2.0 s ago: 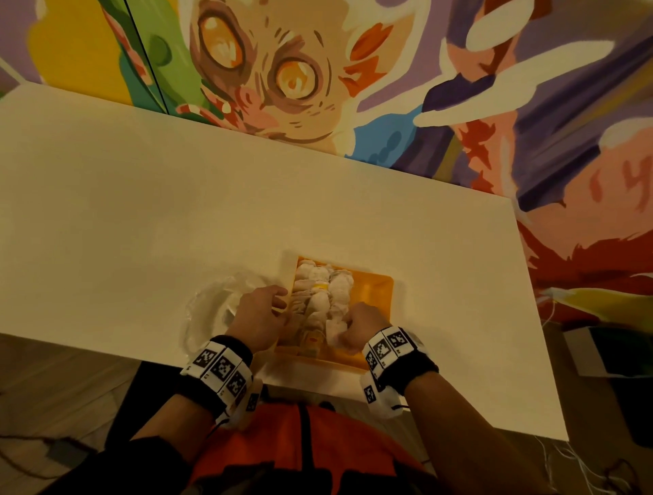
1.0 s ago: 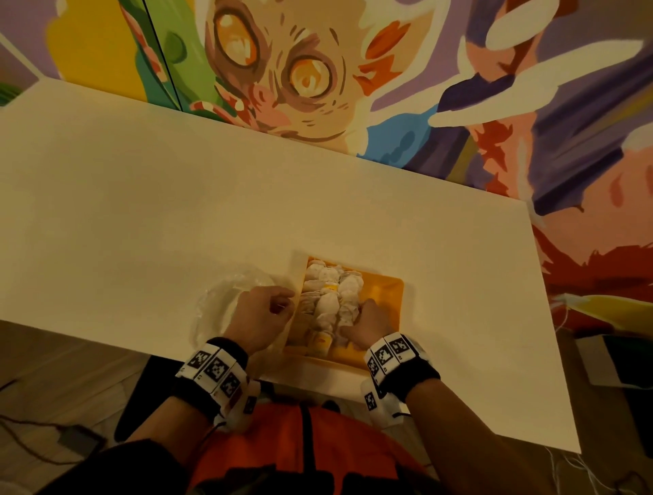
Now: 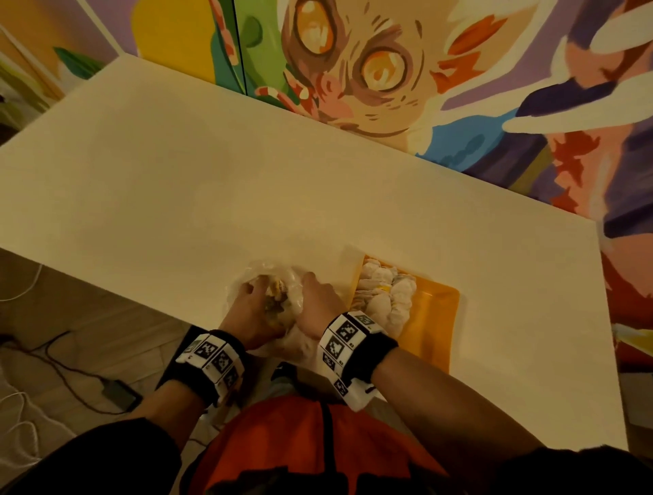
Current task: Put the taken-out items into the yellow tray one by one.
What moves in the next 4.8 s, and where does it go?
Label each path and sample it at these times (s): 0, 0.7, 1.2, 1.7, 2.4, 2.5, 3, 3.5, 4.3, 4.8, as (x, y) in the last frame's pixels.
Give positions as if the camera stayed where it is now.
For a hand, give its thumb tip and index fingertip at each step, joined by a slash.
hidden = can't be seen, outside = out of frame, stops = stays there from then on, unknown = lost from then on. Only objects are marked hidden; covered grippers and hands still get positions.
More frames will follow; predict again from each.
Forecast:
clear plastic bag: (269, 304) (285, 289) (293, 287) stops
white tea bag: hidden hidden hidden (298, 273) (305, 280) (305, 279) (339, 271) (356, 275) (389, 343) (388, 333)
left hand: (284, 325)/(271, 281) (278, 292)/(285, 284) (294, 278)/(297, 265) (291, 239)/(313, 260) (299, 242)/(317, 267) (298, 243)/(314, 263) (332, 255)/(334, 258) (346, 260)/(349, 261) (353, 309)/(332, 304) (346, 311)/(335, 311)
right hand: (300, 311)/(305, 281) (320, 291)/(320, 268) (291, 278)/(288, 256) (298, 268)/(300, 254) (307, 276)/(312, 272) (313, 272)/(321, 270) (348, 258)/(347, 256) (355, 275)/(362, 282) (394, 358)/(400, 352) (387, 343)/(395, 334)

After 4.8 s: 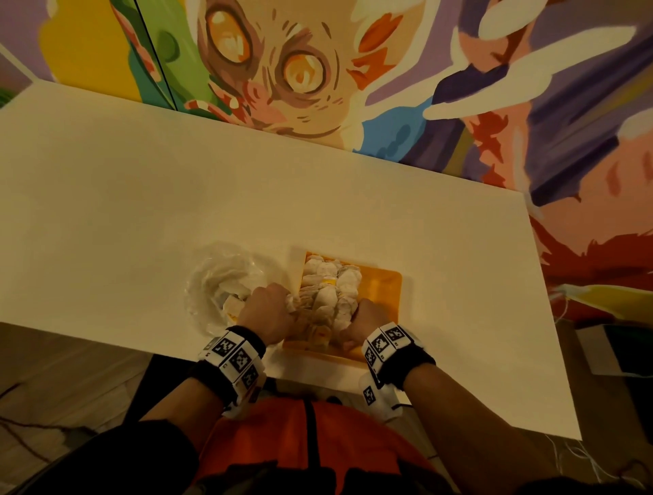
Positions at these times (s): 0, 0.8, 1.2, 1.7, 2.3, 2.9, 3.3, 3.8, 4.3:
white tea bag: hidden (284, 291) (288, 292) (312, 277) (323, 274) (344, 318) (340, 344) (343, 329) (343, 323)
left hand: (293, 309)/(282, 311) (284, 260)/(304, 283) (290, 263)/(310, 279) (287, 262)/(298, 273) (314, 268)/(315, 267) (312, 290)/(290, 282) (303, 306)/(291, 301) (293, 310)/(289, 307) (292, 310)/(289, 310)
right hand: (340, 334)/(348, 325) (322, 280)/(323, 275) (292, 293)/(296, 286) (320, 270)/(316, 263) (324, 277)/(326, 273) (348, 321)/(352, 316) (346, 351)/(348, 340) (343, 344)/(348, 328) (331, 334)/(344, 322)

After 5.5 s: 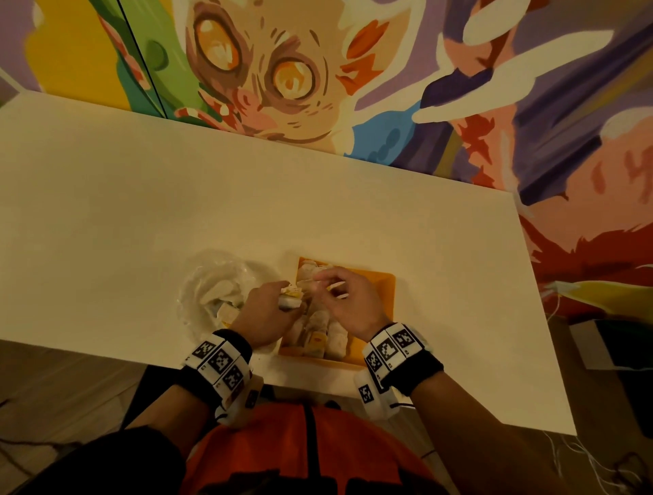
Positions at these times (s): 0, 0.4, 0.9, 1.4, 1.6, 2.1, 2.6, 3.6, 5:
white tea bag: (292, 294) (293, 297) (294, 304) (299, 294) (302, 288) (312, 272) (313, 270) hidden (339, 349)
white tea bag: hidden hidden hidden hidden hidden (299, 300) (300, 301) (315, 301) (313, 307)
left hand: (304, 304)/(292, 294) (308, 309)/(307, 306) (308, 313)/(308, 307) (312, 311)/(313, 288) (319, 303)/(317, 292) (308, 269)/(325, 279) (321, 288)/(319, 281) (317, 288)/(320, 295) (314, 294)/(316, 300)
right hand: (312, 285)/(312, 280) (305, 290)/(300, 291) (300, 303)/(298, 294) (303, 291)/(301, 285) (308, 283)/(311, 280) (318, 268)/(323, 267) (326, 262)/(330, 261) (362, 349)/(358, 341) (336, 356)/(344, 345)

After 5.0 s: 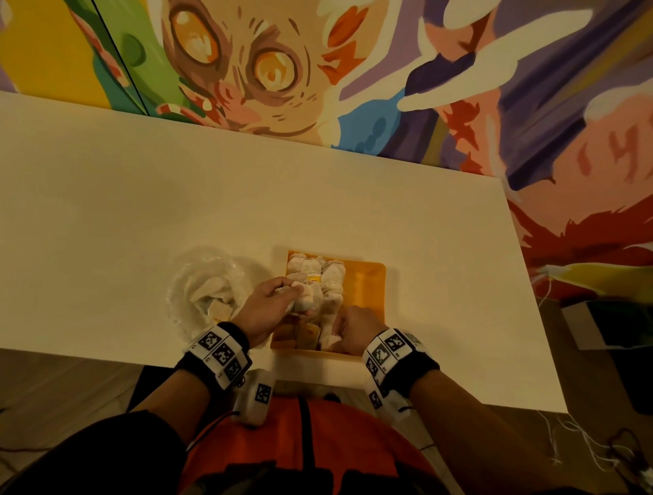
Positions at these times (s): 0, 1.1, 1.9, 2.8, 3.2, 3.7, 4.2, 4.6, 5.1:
white tea bag: (302, 299) (313, 297) (329, 338) stops
white tea bag: hidden (287, 292) (285, 294) (282, 295) (286, 309) (298, 305) (319, 291) (348, 274) (354, 274)
left hand: (303, 286)/(306, 292) (310, 288)/(309, 293) (305, 287)/(307, 302) (302, 285)/(305, 303) (283, 265)/(307, 295) (296, 266)/(316, 291) (318, 292)/(320, 286) (299, 281)/(298, 265) (289, 291)/(291, 276)
right hand: (329, 347)/(337, 335) (319, 287)/(320, 289) (329, 348)/(333, 333) (325, 335)/(331, 328) (324, 310)/(334, 308) (297, 305)/(304, 299) (312, 294)/(317, 286) (358, 271)/(354, 276) (356, 275)/(365, 272)

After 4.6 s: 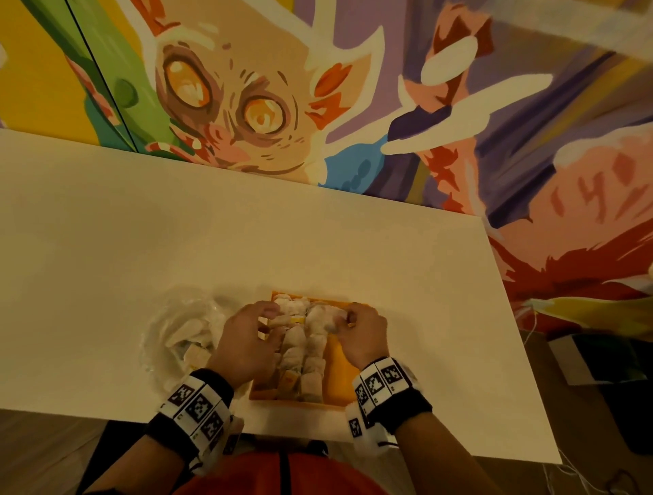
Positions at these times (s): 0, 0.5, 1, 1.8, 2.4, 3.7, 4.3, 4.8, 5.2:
white tea bag: hidden hidden hidden hidden hidden (219, 330) (269, 317) (326, 312) (338, 322)
white tea bag with yellow tag: hidden hidden hidden hidden hidden (180, 322) (233, 307) (247, 315) (259, 326)
left hand: (281, 326)/(281, 308) (271, 336)/(274, 319) (267, 338)/(273, 317) (238, 326)/(247, 315) (209, 372)/(213, 332) (210, 324)/(207, 318) (263, 307)/(264, 311) (269, 313)/(263, 316) (270, 328)/(263, 326)
right hand: (342, 314)/(339, 318) (341, 316)/(351, 313) (338, 316)/(344, 320) (338, 313)/(346, 315) (213, 371)/(212, 355) (221, 326)/(229, 312) (271, 310)/(273, 304) (336, 312)/(333, 316) (350, 320)/(355, 307)

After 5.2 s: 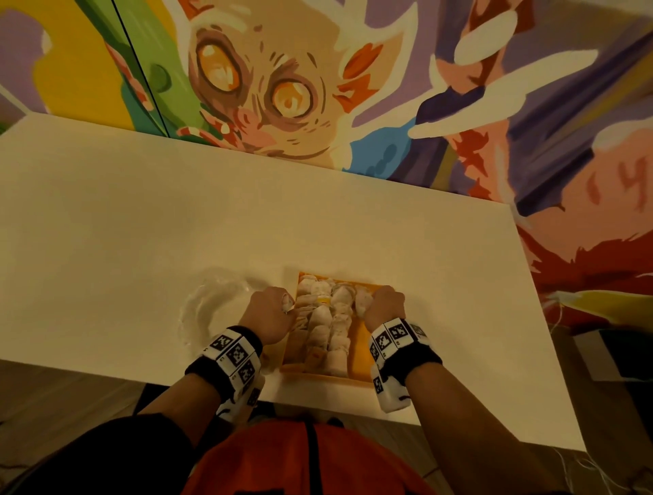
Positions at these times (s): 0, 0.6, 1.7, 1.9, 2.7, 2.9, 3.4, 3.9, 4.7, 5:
white tea bag with yellow tag: (288, 303) (288, 303) (298, 311) (301, 311) (323, 292) (326, 291) (330, 294) (364, 297) stops
crumpled white tea bag: hidden hidden hidden hidden (295, 282) (302, 284) (305, 287) (289, 298) (290, 306) (290, 307)
left hand: (298, 306)/(291, 304) (294, 308)/(291, 306) (304, 274)/(311, 294) (307, 277)/(316, 294) (316, 280)/(319, 285) (324, 280)/(326, 283) (328, 282)/(329, 282) (302, 295)/(294, 296) (291, 308)/(289, 315) (293, 308)/(290, 310)
right hand: (374, 301)/(380, 289) (365, 303)/(367, 301) (305, 298)/(313, 299) (302, 309)/(310, 302) (325, 299)/(334, 288) (324, 293)/(328, 283) (324, 293)/(322, 294) (382, 307)/(378, 301) (358, 301)/(359, 299) (366, 302)/(366, 303)

